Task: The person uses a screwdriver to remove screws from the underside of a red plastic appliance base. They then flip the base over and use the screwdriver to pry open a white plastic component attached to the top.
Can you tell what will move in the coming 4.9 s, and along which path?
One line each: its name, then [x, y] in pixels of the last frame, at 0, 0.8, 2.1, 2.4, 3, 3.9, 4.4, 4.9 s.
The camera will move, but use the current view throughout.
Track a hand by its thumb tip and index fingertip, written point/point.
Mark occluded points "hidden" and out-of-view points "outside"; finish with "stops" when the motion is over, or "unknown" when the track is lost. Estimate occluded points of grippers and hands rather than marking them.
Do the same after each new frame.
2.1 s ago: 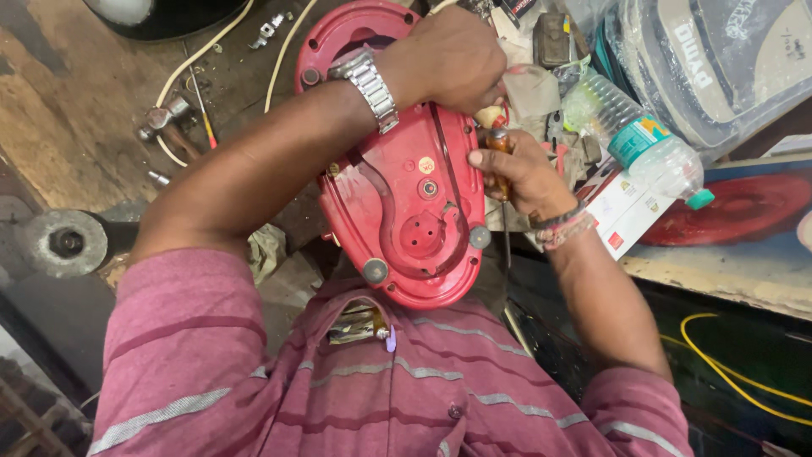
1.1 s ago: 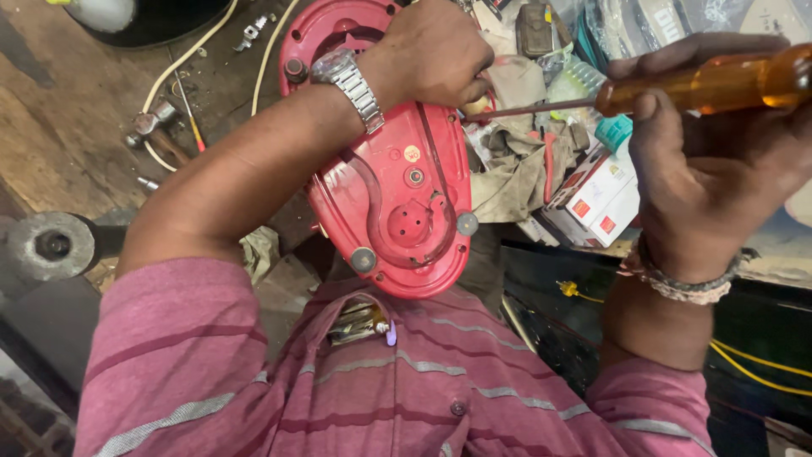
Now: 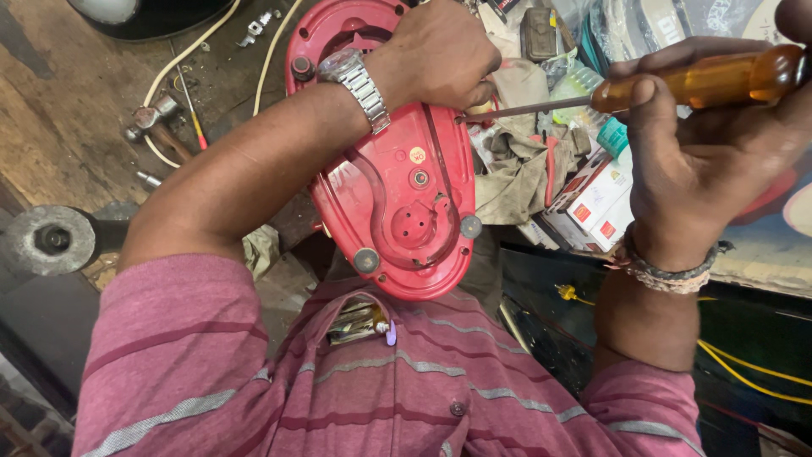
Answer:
orange-handled screwdriver: [641, 93] [553, 35] [540, 17] [537, 22] [542, 15] outside [560, 3] outside
left hand: [480, 86]/[466, 71] [492, 87]/[461, 69] [493, 71]/[460, 69] [487, 81]/[466, 66] [484, 79]/[458, 69] [481, 82]/[463, 63] [477, 85]/[461, 63] [472, 83]/[461, 60]
right hand: [645, 102]/[746, 54] [544, 63]/outside [517, 34]/outside [526, 30]/outside [531, 32]/outside [518, 0]/outside [521, 23]/outside [516, 11]/outside

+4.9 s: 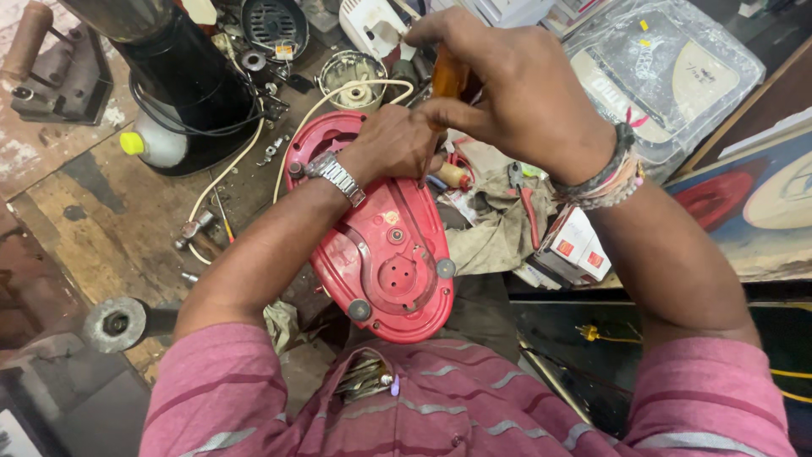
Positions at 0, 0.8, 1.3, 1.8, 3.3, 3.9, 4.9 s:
orange-handled screwdriver: [444, 94] [435, 98] [432, 100] [445, 112] [426, 111] [429, 118] [468, 273]
left hand: [439, 162]/[427, 147] [440, 157]/[423, 143] [438, 159]/[425, 146] [436, 154]/[421, 147] [427, 162]/[418, 155] [435, 157]/[420, 147] [336, 276]/[321, 240]
right hand: [429, 113]/[418, 43] [426, 119]/[406, 51] [425, 121]/[400, 48] [455, 110]/[435, 79] [420, 114]/[405, 66] [444, 116]/[413, 70] [432, 254]/[427, 206]

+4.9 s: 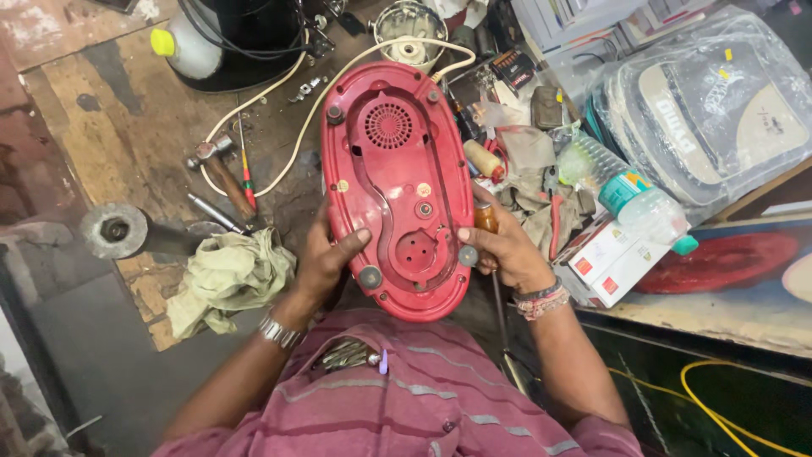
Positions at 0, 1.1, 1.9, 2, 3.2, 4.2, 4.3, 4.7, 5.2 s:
red and cream plastic appliance base: [398, 190] [379, 94] [378, 93] [378, 97] stops
orange-handled screwdriver: [491, 260] [428, 92] [474, 151] [460, 170] [466, 148] [534, 125] [529, 126] [526, 125] [519, 132]
left hand: [359, 231]/[348, 190] [377, 23]/[421, 33] [413, 207]/[411, 164] [403, 197]/[412, 170] [394, 201]/[399, 164] [400, 209]/[396, 169] stops
right hand: [462, 233]/[464, 183] [417, 103]/[434, 85] [446, 157]/[456, 147] [437, 172]/[445, 158] [453, 173]/[464, 132] [518, 139]/[608, 78] [517, 139]/[604, 77] [512, 136]/[589, 75] [505, 144]/[572, 86]

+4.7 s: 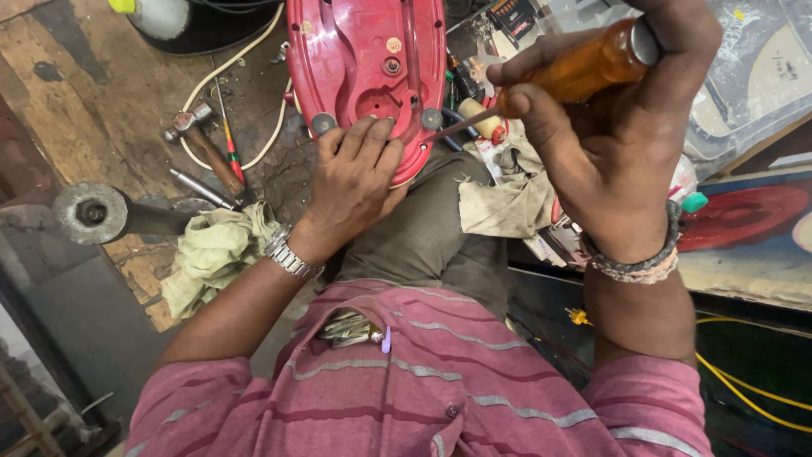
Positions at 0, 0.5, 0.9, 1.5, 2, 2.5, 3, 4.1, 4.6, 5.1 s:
red and cream plastic appliance base: [368, 65] [366, 63] [378, 87] [365, 69] stops
orange-handled screwdriver: [543, 86] [534, 95] [520, 135] [476, 110] [577, 98] [559, 92] [519, 107] [486, 62] [497, 78] [486, 58]
left hand: [402, 183]/[396, 141] [404, 183]/[396, 141] [410, 203]/[411, 164] [409, 191]/[403, 146] stops
right hand: [525, 100]/[625, 19] [517, 110]/[603, 35] [496, 144]/[527, 58] [456, 130]/[477, 58] [561, 128]/[663, 55] [547, 115]/[648, 46] [488, 118]/[570, 33] [456, 81]/outside [452, 73]/outside [453, 70]/[500, 4]

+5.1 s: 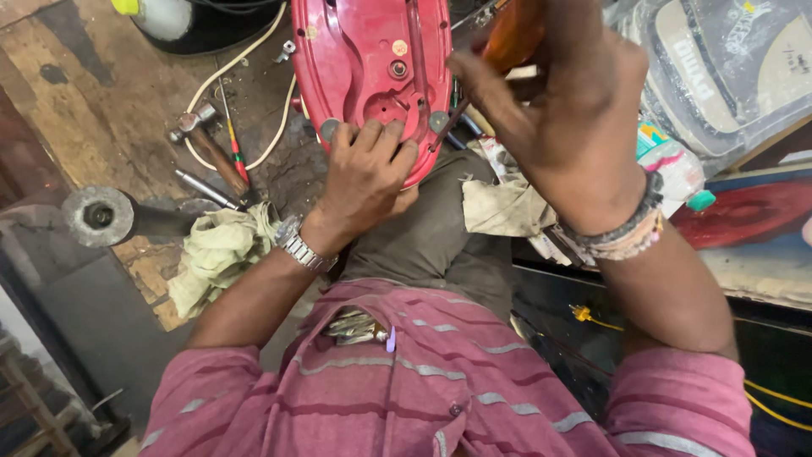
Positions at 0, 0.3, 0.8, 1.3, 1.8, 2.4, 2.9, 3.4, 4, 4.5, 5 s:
red and cream plastic appliance base: [373, 67] [372, 64] [372, 60] [373, 60] [370, 59] [372, 61] [374, 64] [370, 65] [370, 61] [375, 54] [379, 50]
orange-handled screwdriver: [497, 53] [481, 72] [474, 62] [478, 63] [464, 54] [460, 75] [477, 47] [459, 62] [457, 50] [615, 13] [474, 64]
left hand: [411, 189]/[409, 147] [409, 187]/[408, 144] [408, 184]/[407, 142] [407, 180]/[407, 139] [407, 180]/[406, 138] [406, 181]/[405, 142] [408, 182]/[405, 145] [416, 181]/[404, 145] [415, 177]/[403, 142] [423, 180]/[403, 144] [308, 84]/[266, 24]
right hand: [464, 66]/outside [501, 72]/[484, 9] [483, 78]/[476, 23] [474, 78]/[491, 3] [466, 78]/[479, 13] [468, 80]/[454, 24] [473, 51]/[482, 11] [478, 63]/[469, 34] [449, 43]/[474, 20] [626, 28]/outside [473, 96]/[468, 73]

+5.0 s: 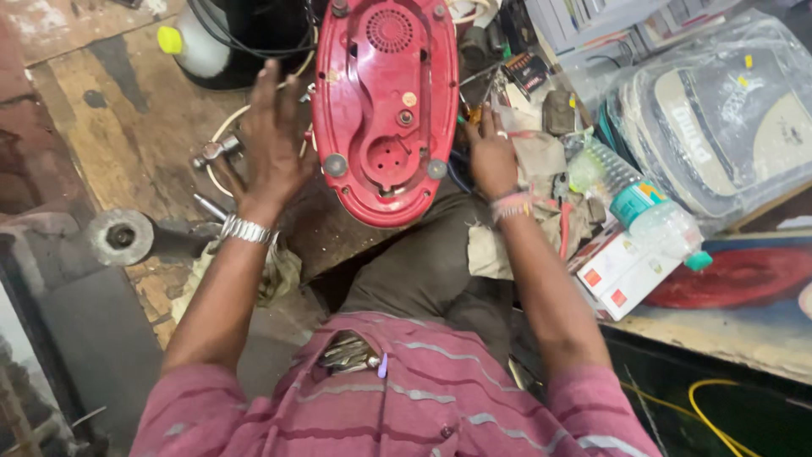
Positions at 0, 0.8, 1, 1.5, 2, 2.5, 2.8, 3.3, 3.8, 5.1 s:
red and cream plastic appliance base: [387, 102] [411, 86] [418, 105] [371, 161] [365, 168] [358, 171] [361, 172] [372, 172] [380, 160] [380, 160]
right hand: [472, 143]/[468, 123] [431, 198]/[444, 169] [465, 185]/[480, 146] [422, 167]/[473, 82] [412, 192]/[477, 121] [421, 216]/[442, 183] [422, 215]/[438, 184] [422, 215]/[439, 183] [430, 213]/[450, 182] [519, 88]/[534, 64]

